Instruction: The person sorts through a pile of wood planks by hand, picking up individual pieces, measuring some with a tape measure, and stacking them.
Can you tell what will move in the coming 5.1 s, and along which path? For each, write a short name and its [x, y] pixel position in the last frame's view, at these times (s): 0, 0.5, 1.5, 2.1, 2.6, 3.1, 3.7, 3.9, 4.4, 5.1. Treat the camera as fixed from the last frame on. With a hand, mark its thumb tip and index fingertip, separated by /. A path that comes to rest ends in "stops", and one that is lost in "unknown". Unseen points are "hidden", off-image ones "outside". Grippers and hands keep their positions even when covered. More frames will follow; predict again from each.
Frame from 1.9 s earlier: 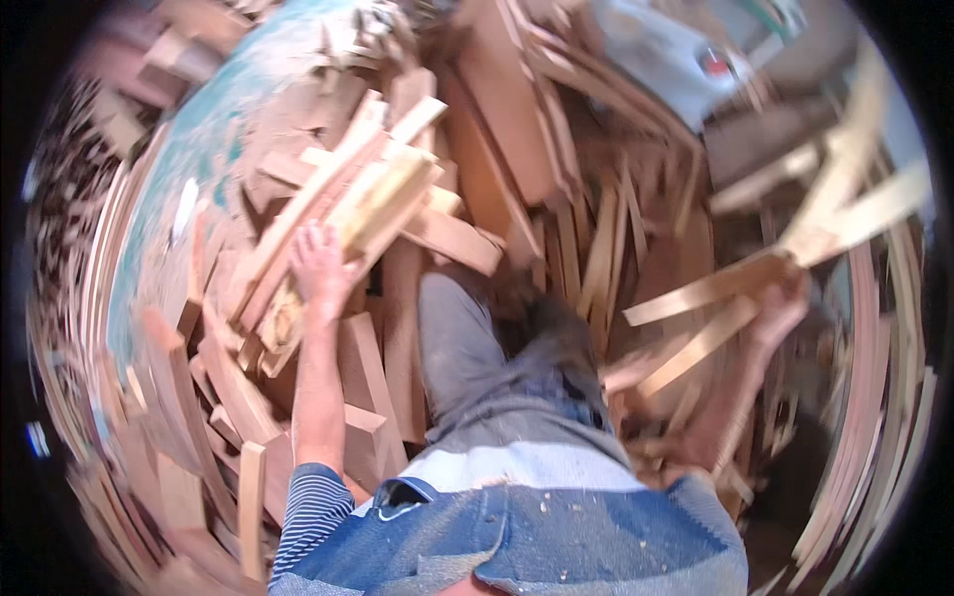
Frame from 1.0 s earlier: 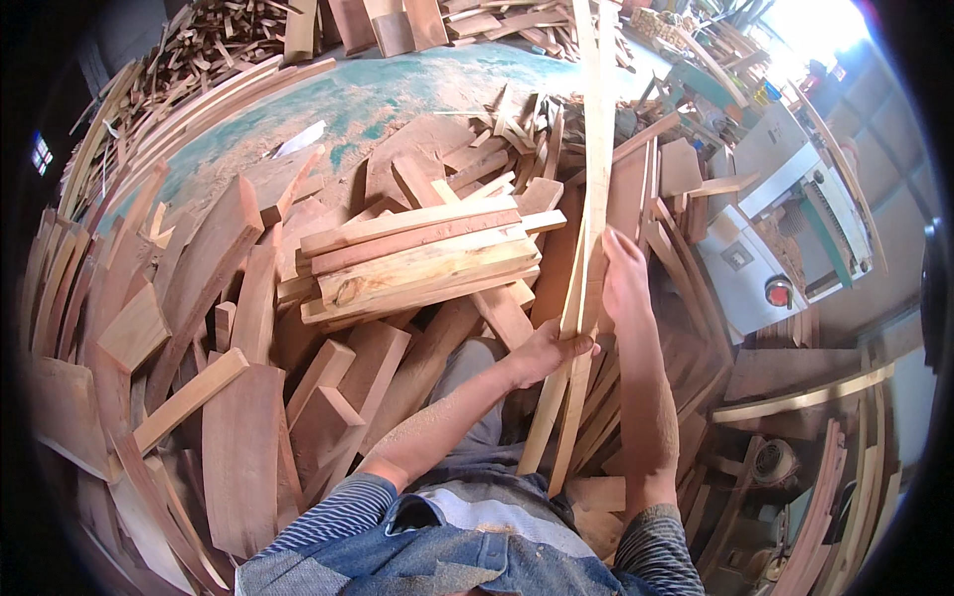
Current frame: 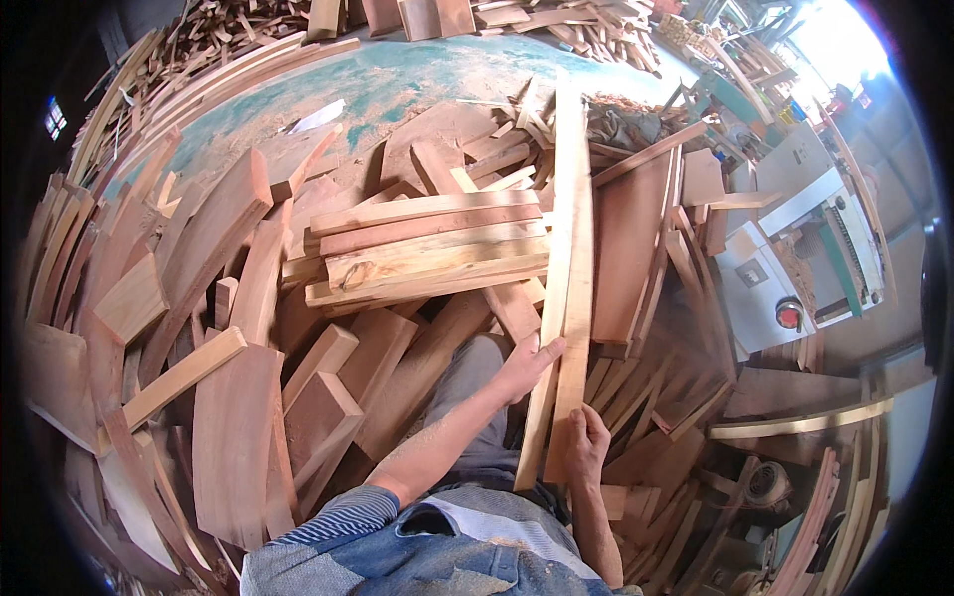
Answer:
pair of long pale wood strips: [568, 283] [564, 288] [609, 135] hidden hidden hidden hidden hidden hidden hidden
bunch of short wide reddish boards: hidden hidden hidden [609, 499] [609, 499] [624, 492] [655, 476] [631, 465] [632, 457] [667, 464]
left hand: [562, 340]/[565, 334] [583, 359]/[579, 342] [534, 407]/[525, 385] [522, 426]/[522, 417] [519, 434]/[521, 419] [523, 439]/[527, 424] [528, 441]/[532, 426] [523, 441]/[528, 427] [524, 444]/[528, 428] [531, 443]/[534, 427]
right hand: [577, 411]/[570, 404] [574, 405]/[573, 392] [620, 188]/[631, 199] [615, 519]/[620, 517] [595, 513]/[610, 515] [643, 492]/[642, 499] [629, 503]/[631, 504] [597, 490]/[594, 497] [600, 481]/[594, 488] [645, 507]/[639, 500]

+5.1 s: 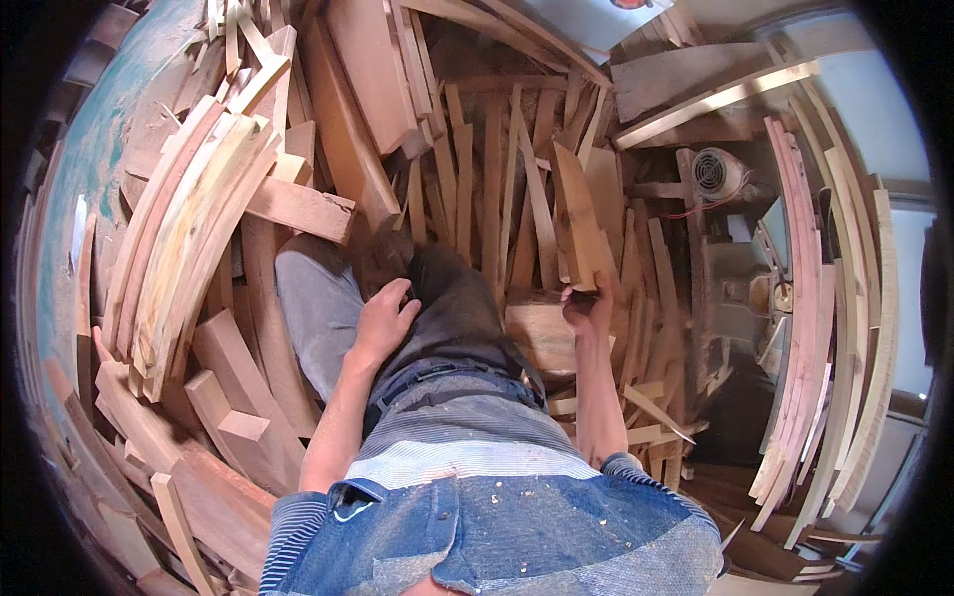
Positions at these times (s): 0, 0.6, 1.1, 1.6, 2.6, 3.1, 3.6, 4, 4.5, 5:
bunch of short wide reddish boards: [581, 223] [325, 173] [207, 302] [251, 266] [292, 268] [287, 273] [286, 260] [278, 258] [308, 226] [330, 241]
left hand: [417, 304]/[408, 285] [316, 179]/[323, 157] [187, 291]/[229, 225] [238, 285]/[267, 228] [241, 289]/[285, 239] [240, 271]/[291, 217] [229, 275]/[284, 213] [218, 281]/[270, 208] [279, 222]/[265, 207] [318, 240]/[309, 222]
right hand: [598, 272]/[587, 267] [446, 268]/[474, 223] [361, 383]/[330, 333] [342, 374]/[335, 274] [443, 292]/[380, 261] [382, 370]/[361, 288] [373, 371]/[281, 323] [365, 384]/[275, 341] [371, 295]/[367, 229] [512, 311]/[512, 299]

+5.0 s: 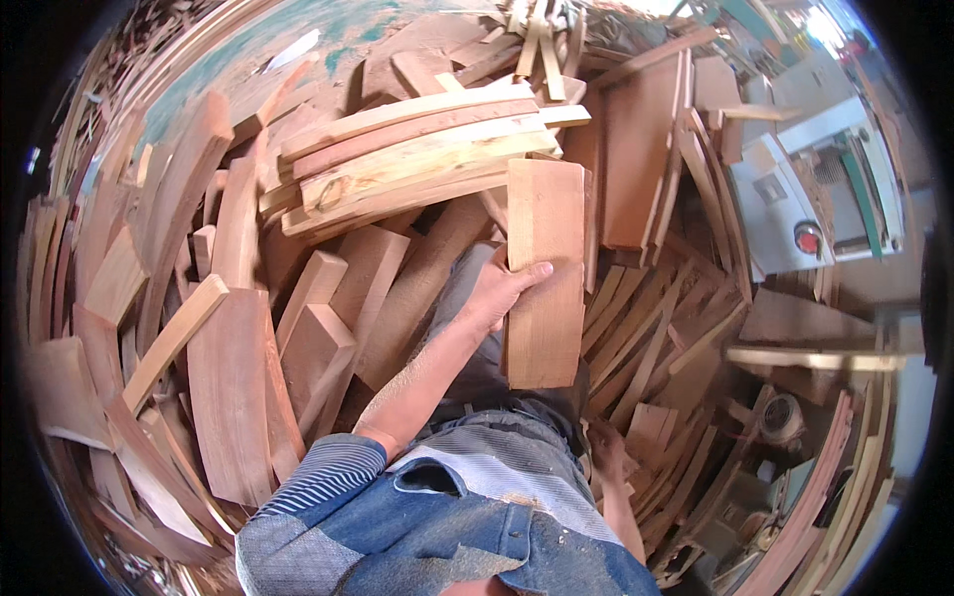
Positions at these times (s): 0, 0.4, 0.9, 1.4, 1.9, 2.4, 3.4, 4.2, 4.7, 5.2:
bunch of short wide reddish boards: [544, 273] [501, 259] [467, 252] [471, 210] [423, 140] [415, 152] [412, 159] stops
yellow tape measure: hidden hidden hidden hidden hidden hidden hidden hidden [629, 464] [513, 348]
left hand: [550, 267]/[538, 247] [505, 261]/[486, 233] [473, 249]/[455, 224] [467, 199]/[458, 182] [397, 126]/[396, 123] [396, 136]/[394, 150] [522, 339]/[508, 336] [484, 246]/[479, 249] [564, 369]/[552, 374] [506, 296]/[530, 317]
right hand: [592, 418]/[594, 409] [560, 364]/[573, 347] [585, 400]/[588, 393] [570, 429]/[568, 418] [567, 393]/[566, 381] [545, 354]/[547, 340] [570, 430]/[575, 415] [603, 462]/[602, 457] [664, 472]/[659, 477] [569, 397]/[562, 393]

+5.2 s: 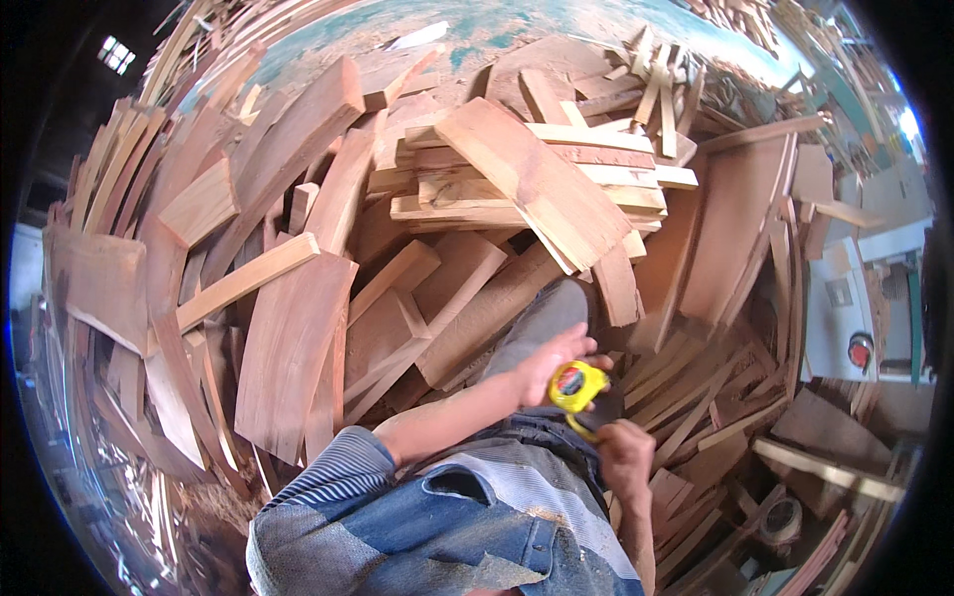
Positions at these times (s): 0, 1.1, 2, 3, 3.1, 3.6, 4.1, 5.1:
bunch of short wide reddish boards: [534, 183] [534, 183] [534, 183] [534, 183] [534, 183] [529, 182] [489, 194] hidden
yellow tape measure: [575, 386] [565, 374] [681, 353] [679, 350] [683, 358] [675, 405] [665, 395] [629, 372]
left hand: [585, 336]/[599, 361] [563, 360]/[572, 367] [448, 120]/[446, 123] [469, 177]/[463, 187] [524, 235]/[524, 240] [566, 233]/[558, 224] [501, 330]/[497, 268] [120, 128]/[105, 121]
right hand: [611, 445]/[606, 439] [547, 388]/[576, 348] [674, 369]/[684, 325] [675, 360]/[679, 329] [690, 357]/[689, 327] [687, 402]/[685, 375] [678, 393]/[675, 366] [638, 363]/[632, 342]

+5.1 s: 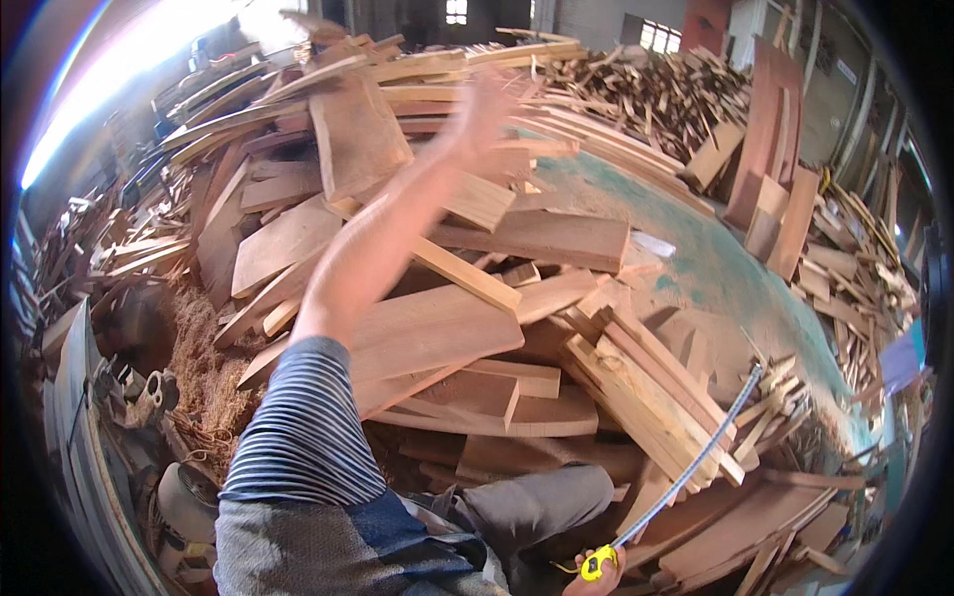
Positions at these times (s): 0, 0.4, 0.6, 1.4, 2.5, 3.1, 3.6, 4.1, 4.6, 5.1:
yellow tape measure: [599, 563] outside outside outside [577, 508] [578, 511] [561, 539] [556, 545] [560, 582] [589, 550]
pair of wood strips, one bark-edged: hidden hidden hidden hidden outside outside outside outside outside [645, 523]
left hand: [533, 106]/[525, 85] [616, 413]/[622, 389] [624, 413]/[635, 391] [628, 419]/[659, 388] [592, 513]/[601, 511] [595, 528]/[605, 525] [582, 553]/[586, 553] [574, 561]/[577, 561] outside/[595, 590] [626, 559]/[629, 556]
right hand: [614, 560]/[619, 547] outside/[584, 595] outside outside/[589, 592] outside outside outside outside outside outside

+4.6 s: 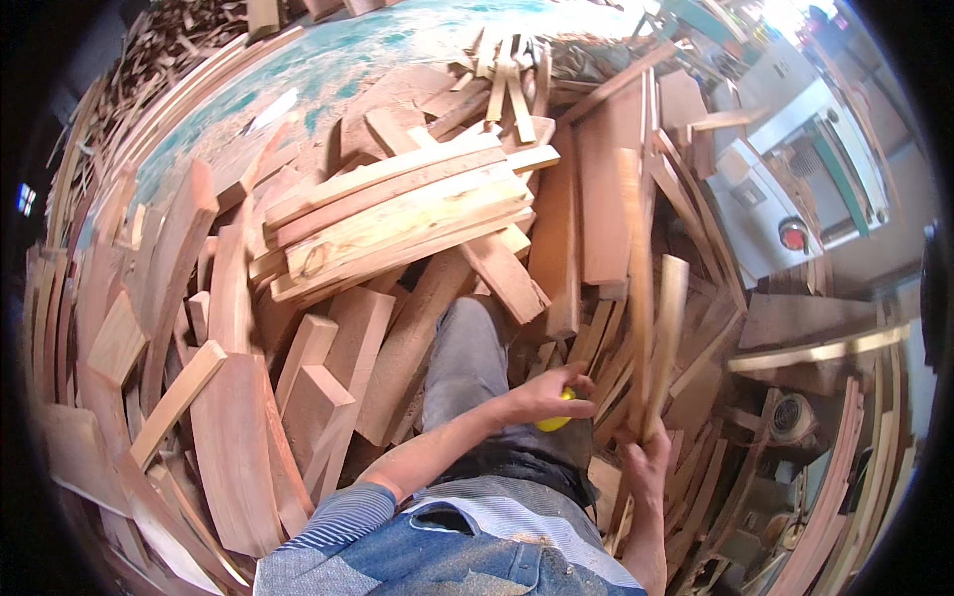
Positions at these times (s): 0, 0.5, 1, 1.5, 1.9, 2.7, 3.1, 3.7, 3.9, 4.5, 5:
yellow tape measure: [556, 413] [528, 390] [494, 337] [474, 392] [508, 414] [508, 386] [508, 392] [512, 396] [584, 438] [584, 429] [560, 400]
pair of wood strips, one bark-edged: [650, 335] [535, 296] [508, 267] [563, 52] hidden hidden hidden hidden hidden hidden hidden
short squared pale wood stick: hidden hidden hidden hidden hidden [609, 522] [649, 531] [689, 489] [645, 453] [595, 373] [559, 348]
narrow pale wood stick: [601, 549] [601, 549] [601, 549] [601, 549] [601, 549] [601, 549] [601, 549] [601, 549] [601, 549] [599, 549] [655, 528]
left hand: [590, 410]/[586, 373] [562, 359]/[562, 345] [527, 303]/[521, 287] [493, 361]/[485, 339] [537, 386]/[531, 383] [537, 361]/[534, 364] [539, 368]/[538, 366] [546, 381]/[543, 368] [611, 443]/[616, 413] [629, 399]/[624, 406] [587, 350]/[595, 361]
right hand: [624, 437]/[629, 418] [603, 471]/[602, 446] [580, 435]/[569, 427] [599, 94]/[606, 107] [681, 352]/[691, 338] [617, 516]/[629, 520] [676, 510]/[692, 510] [712, 448]/[736, 426] [680, 398]/[711, 374] [659, 499]/[669, 498] [713, 528]/[718, 533]

